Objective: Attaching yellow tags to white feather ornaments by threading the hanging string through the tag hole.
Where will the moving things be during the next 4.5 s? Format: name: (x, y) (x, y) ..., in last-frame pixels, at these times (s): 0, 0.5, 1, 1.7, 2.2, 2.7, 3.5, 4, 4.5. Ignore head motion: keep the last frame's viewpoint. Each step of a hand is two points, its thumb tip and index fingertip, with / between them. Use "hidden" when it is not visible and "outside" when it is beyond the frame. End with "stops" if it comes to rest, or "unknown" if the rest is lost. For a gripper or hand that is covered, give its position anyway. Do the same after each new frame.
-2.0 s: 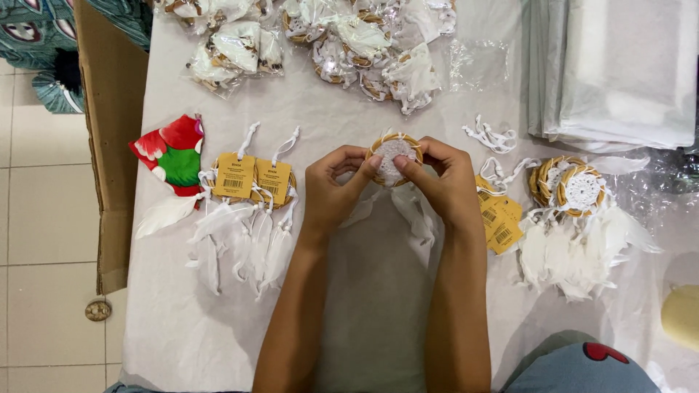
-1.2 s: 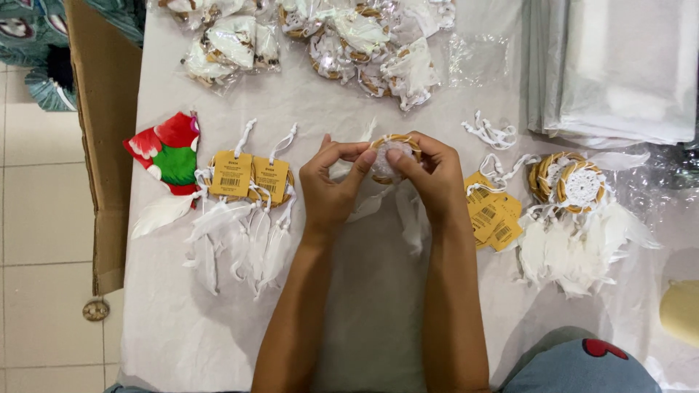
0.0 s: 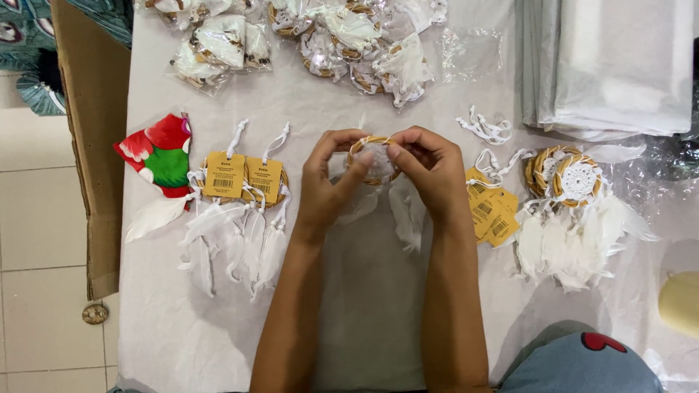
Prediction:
white feather dreamcatcher ornament: (375, 167) (366, 169) (364, 166) (365, 168) (382, 168) (378, 169) (378, 173) (371, 169) (328, 179)
left hand: (373, 154)/(367, 140) (374, 153)/(368, 144) (373, 153)/(369, 147) (378, 157)/(377, 153) (381, 173)/(380, 172) (381, 163)/(380, 158) (379, 166)/(379, 160) (358, 157)/(360, 152) (310, 171)/(312, 157)
right hand: (386, 148)/(386, 147) (379, 153)/(378, 143) (380, 151)/(379, 143) (382, 147)/(381, 144) (395, 141)/(397, 137) (389, 145)/(390, 140) (384, 144)/(386, 147) (391, 138)/(382, 135) (341, 160)/(342, 153)

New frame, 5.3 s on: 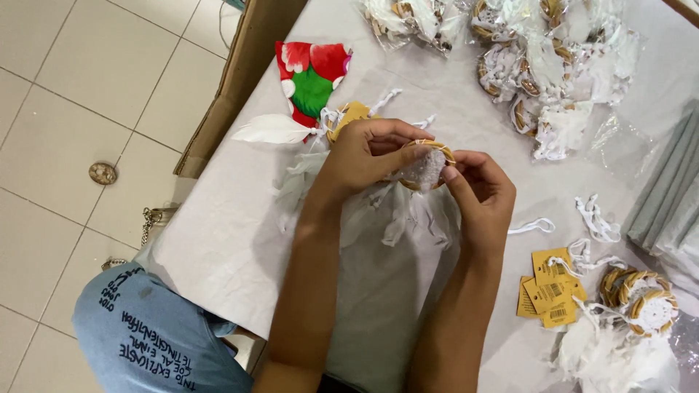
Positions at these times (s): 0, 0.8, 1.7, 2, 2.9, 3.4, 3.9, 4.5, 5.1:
white feather dreamcatcher ornament: (423, 175) (460, 178) (504, 181) (509, 179) (504, 186) (507, 187) (495, 196) (506, 196) (520, 201)
left hand: (431, 155)/(431, 139) (460, 159)/(457, 147) (472, 176)/(472, 159) (474, 174)/(470, 158) (475, 179)/(468, 163) (473, 175)/(467, 159) (476, 171)/(473, 162) stops
right hand: (440, 167)/(447, 156) (455, 165)/(456, 162) (491, 165)/(488, 167) (486, 171)/(488, 171) (474, 171)/(477, 172) (475, 172)/(477, 169) (464, 181)/(468, 175) (470, 180)/(473, 172) (493, 178)/(485, 171)

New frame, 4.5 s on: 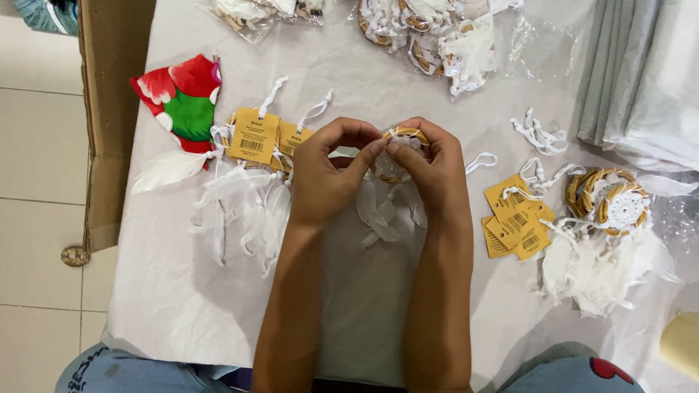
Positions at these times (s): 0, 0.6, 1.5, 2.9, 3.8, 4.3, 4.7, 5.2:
white feather dreamcatcher ornament: (393, 164) (405, 166) (404, 155) (434, 165) (423, 165) stops
yellow barcode tag: hidden hidden hidden (533, 221) (531, 194) (418, 152) (386, 119) (407, 108)
white string loop: (479, 163) (479, 163) (479, 163) (583, 236) (510, 191) (468, 166) (466, 151) (468, 148)
left hand: (386, 140)/(380, 134) (382, 141)/(379, 131) (372, 139)/(367, 127) (390, 148)/(384, 130) (386, 121)/(386, 108) (405, 152)/(400, 137) (381, 127)/(372, 111) (392, 127)/(396, 122)
right hand: (385, 147)/(388, 137) (401, 139)/(396, 133) (529, 138)/(526, 145) (561, 226)/(563, 220) (562, 192)/(558, 192) (471, 156)/(465, 145) (465, 160)/(472, 149) (469, 152)/(459, 149)

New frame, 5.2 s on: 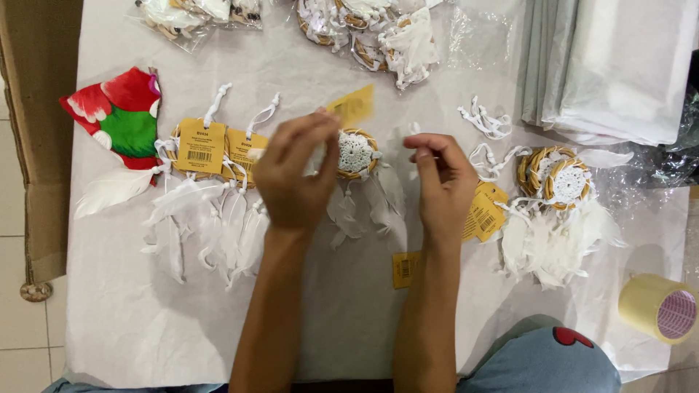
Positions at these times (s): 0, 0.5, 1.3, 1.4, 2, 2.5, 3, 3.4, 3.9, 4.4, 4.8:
white feather dreamcatcher ornament: (355, 164) (355, 164) (355, 164) (355, 164) (365, 161) (373, 181) (370, 181) (371, 183) (371, 181) (371, 179) (374, 176)
yellow barcode tag: (349, 108) (417, 130) (403, 153) (397, 157) (381, 157) (380, 164) stops
white string loop: (416, 142) (422, 163) (416, 151) (415, 150) (411, 141) (400, 135) (398, 137) (392, 137) (390, 139) (388, 140) (423, 136)
left hand: (337, 128)/(340, 124) (328, 126)/(329, 119) (358, 165)/(334, 119) (361, 180)/(332, 114) (357, 189)/(365, 115) (369, 157)/(368, 138) (367, 148)/(365, 134) (370, 150)/(367, 139) (373, 152)/(367, 142) (366, 154)/(364, 143) (368, 149)/(363, 140)
right hand: (417, 145)/(408, 144) (430, 140)/(429, 150) (425, 135)/(425, 144) (416, 136)/(422, 144) (397, 145)/(408, 137) (392, 146)/(400, 140) (390, 149)/(397, 143) (385, 152)/(397, 144) (382, 153)/(394, 145) (379, 154)/(392, 146) (421, 139)/(442, 126)

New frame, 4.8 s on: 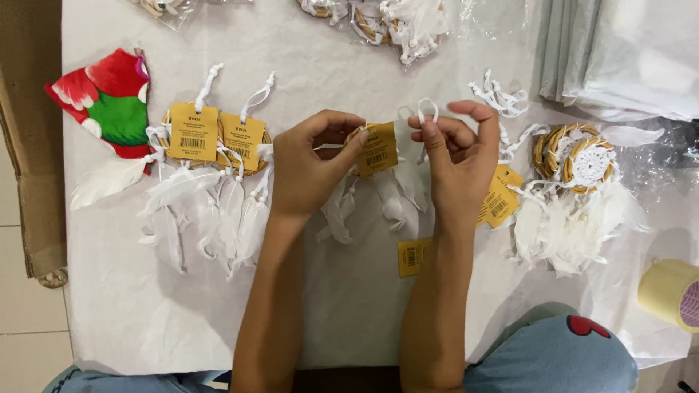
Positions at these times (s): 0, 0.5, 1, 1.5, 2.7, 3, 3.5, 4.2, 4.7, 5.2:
white feather dreamcatcher ornament: (363, 166) (361, 165) (362, 163) (364, 166) (375, 144) (373, 148) (374, 153) stops
yellow barcode tag: (377, 148) (374, 139) (378, 137) (380, 141) (373, 131) (378, 129) (383, 124) stops
white string loop: (426, 118) (382, 126) (374, 123) (378, 129) (388, 133) (398, 120) (435, 120) (394, 131) (401, 136) (404, 139)
left hand: (366, 133)/(362, 124) (361, 125)/(355, 115) (369, 124)/(364, 113) (376, 131)/(372, 119) (372, 133)/(367, 111) (366, 128)/(361, 110) (364, 123)/(359, 106) (369, 124)/(364, 107) (371, 125)/(366, 109) (379, 130)/(373, 113)
right hand: (424, 121)/(447, 107) (382, 132)/(387, 126) (385, 127)/(376, 124) (392, 126)/(381, 129) (381, 125)/(382, 124) (399, 123)/(404, 124) (442, 124)/(444, 120) (384, 125)/(385, 118) (384, 121)/(384, 120) (385, 123)/(384, 124)

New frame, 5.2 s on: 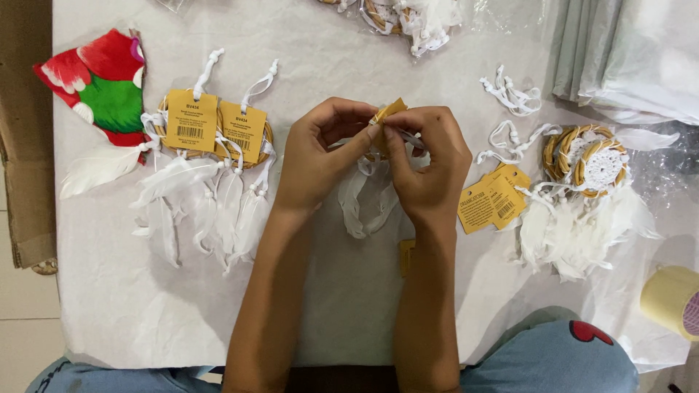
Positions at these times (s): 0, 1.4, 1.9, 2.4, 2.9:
white feather dreamcatcher ornament: (374, 153) (387, 157) (383, 153) (381, 153) (387, 157)
yellow barcode tag: (387, 121) (393, 148) stops
white string loop: (408, 139) (417, 158) (419, 156) (424, 148) (418, 152)
left hand: (383, 128)/(377, 110) (386, 158)/(380, 138) (386, 149)/(378, 138) (380, 141)/(376, 131) (388, 155)/(373, 147)
right hand: (390, 121)/(388, 122) (390, 149)/(413, 137) (391, 144)/(405, 131) stops

